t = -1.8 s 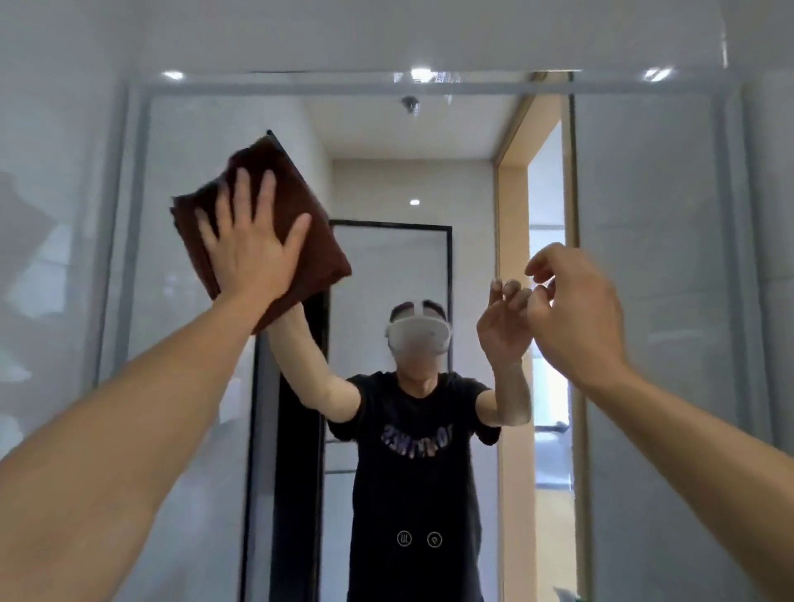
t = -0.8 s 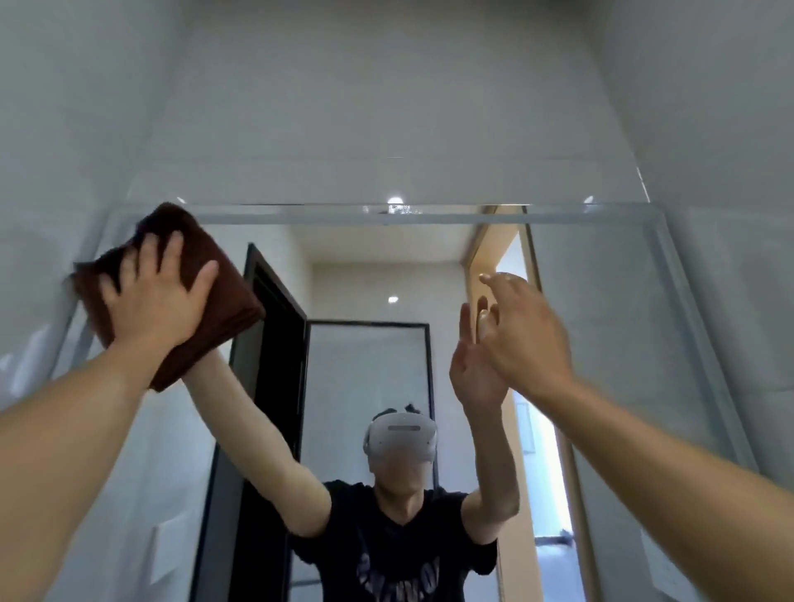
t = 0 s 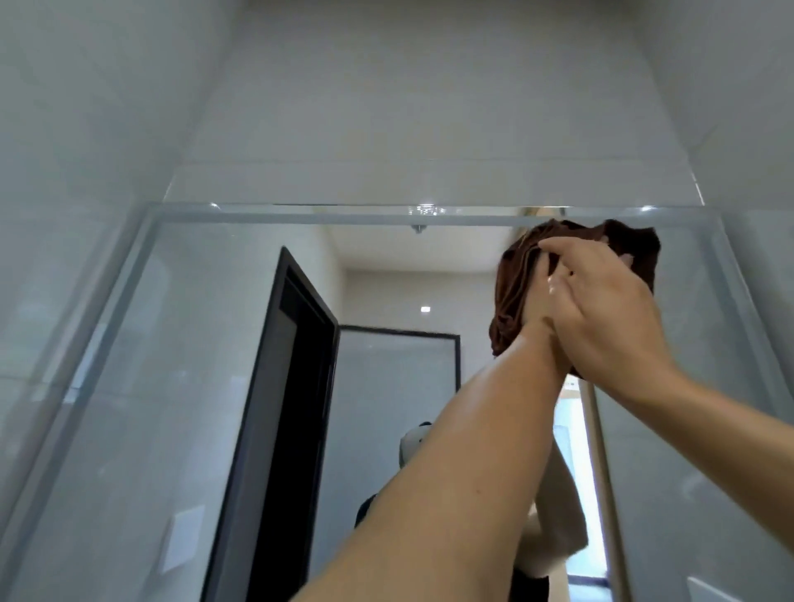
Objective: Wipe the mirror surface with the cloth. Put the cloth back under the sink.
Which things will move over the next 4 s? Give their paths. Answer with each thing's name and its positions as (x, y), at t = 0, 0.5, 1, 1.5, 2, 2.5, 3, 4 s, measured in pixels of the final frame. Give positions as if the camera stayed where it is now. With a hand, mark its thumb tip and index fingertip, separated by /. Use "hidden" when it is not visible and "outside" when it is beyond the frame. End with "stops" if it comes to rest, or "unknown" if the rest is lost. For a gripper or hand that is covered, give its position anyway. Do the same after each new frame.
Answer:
brown cleaning cloth: (332, 271) (208, 313) outside outside hidden hidden hidden hidden
right hand: (562, 279)/(545, 251) (374, 310)/(363, 286) outside outside outside unknown

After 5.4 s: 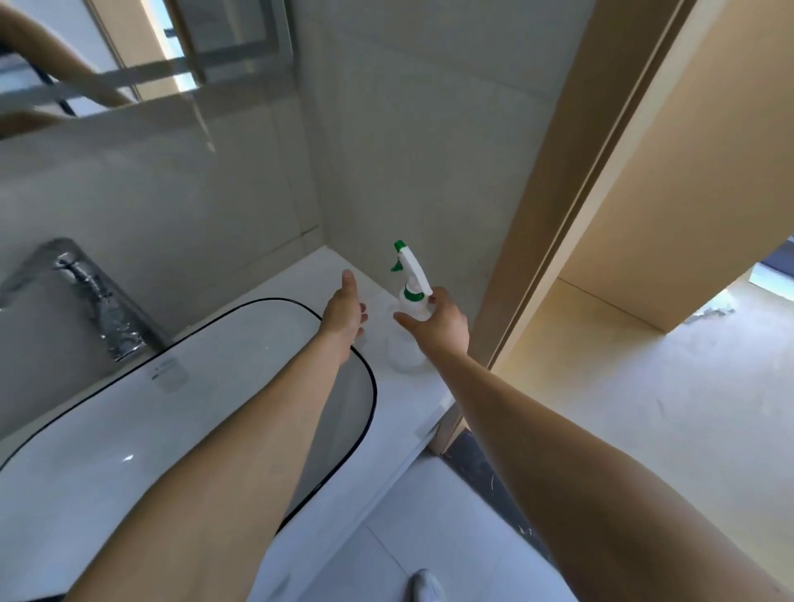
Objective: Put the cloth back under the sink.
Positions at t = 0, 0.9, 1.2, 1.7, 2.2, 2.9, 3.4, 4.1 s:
white spray bottle with green trigger: (411, 320) outside hidden hidden hidden hidden hidden hidden
left hand: (345, 270)/(354, 289) outside unknown
right hand: (395, 313)/(425, 295) outside unknown

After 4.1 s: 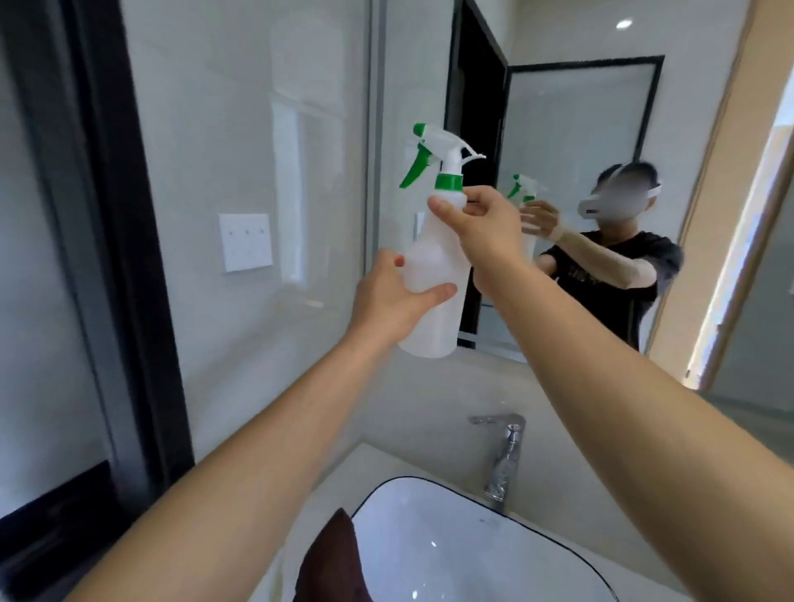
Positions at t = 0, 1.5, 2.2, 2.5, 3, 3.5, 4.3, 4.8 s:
white spray bottle with green trigger: (437, 258) outside outside outside outside outside outside outside
left hand: (455, 285)/(409, 264) outside outside outside outside outside outside outside
right hand: (429, 197)/(446, 198) outside outside outside outside outside outside outside

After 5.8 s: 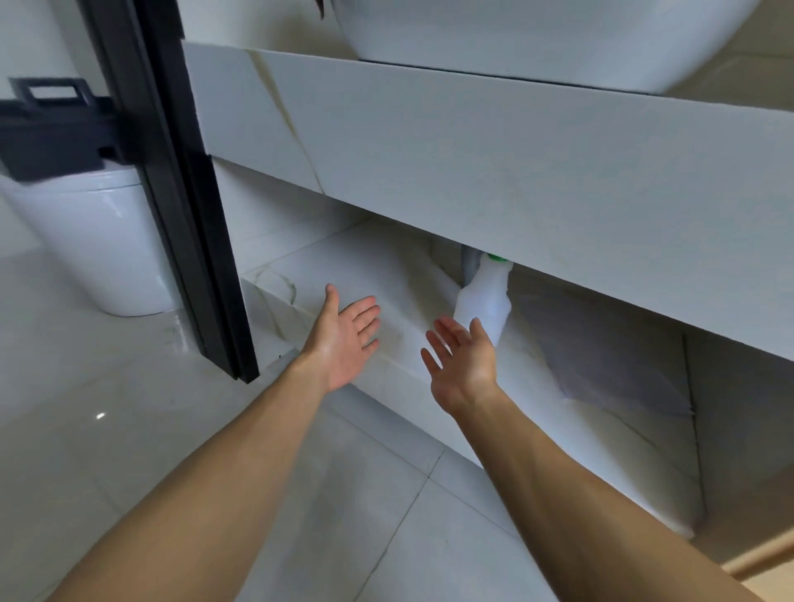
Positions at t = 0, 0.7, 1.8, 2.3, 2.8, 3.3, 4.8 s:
brown cleaning cloth: (320, 6) (320, 6) (358, 32) (358, 44) outside outside outside
left hand: (334, 285)/(375, 302) outside outside outside outside outside unknown
right hand: (470, 322)/(436, 319) outside outside outside/(406, 8) outside outside unknown

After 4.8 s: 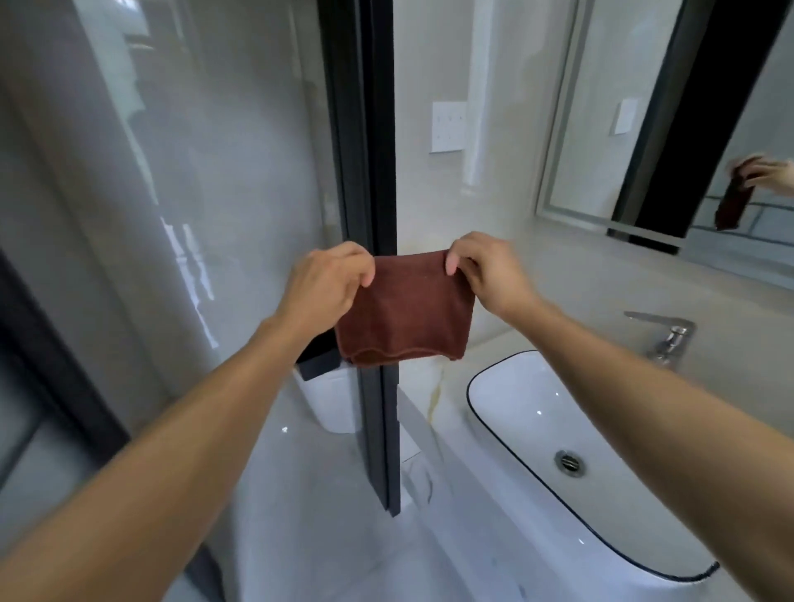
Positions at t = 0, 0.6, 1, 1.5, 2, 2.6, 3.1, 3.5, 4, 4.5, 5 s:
brown cleaning cloth: (404, 307) (309, 432) (342, 514) (400, 546) (452, 542) (485, 528) (485, 524) (482, 523) (478, 532) (477, 531) (485, 527)
left hand: (350, 275)/(365, 281) (247, 421)/(265, 417) (294, 500)/(309, 498) (367, 521)/(379, 519) (434, 503)/(446, 503) (477, 487)/(489, 481) (474, 502)/(485, 498) (465, 514)/(472, 497) (468, 532)/(470, 520) (448, 523)/(459, 524) (484, 513)/(488, 493)
right hand: (472, 266)/(454, 276) (349, 397)/(335, 406) (372, 489)/(359, 492) (428, 538)/(416, 537) (488, 547)/(475, 536) (518, 525)/(512, 519) (502, 536)/(510, 519) (481, 550)/(493, 538) (496, 542)/(495, 546) (496, 565)/(493, 566) (488, 526)/(511, 513)

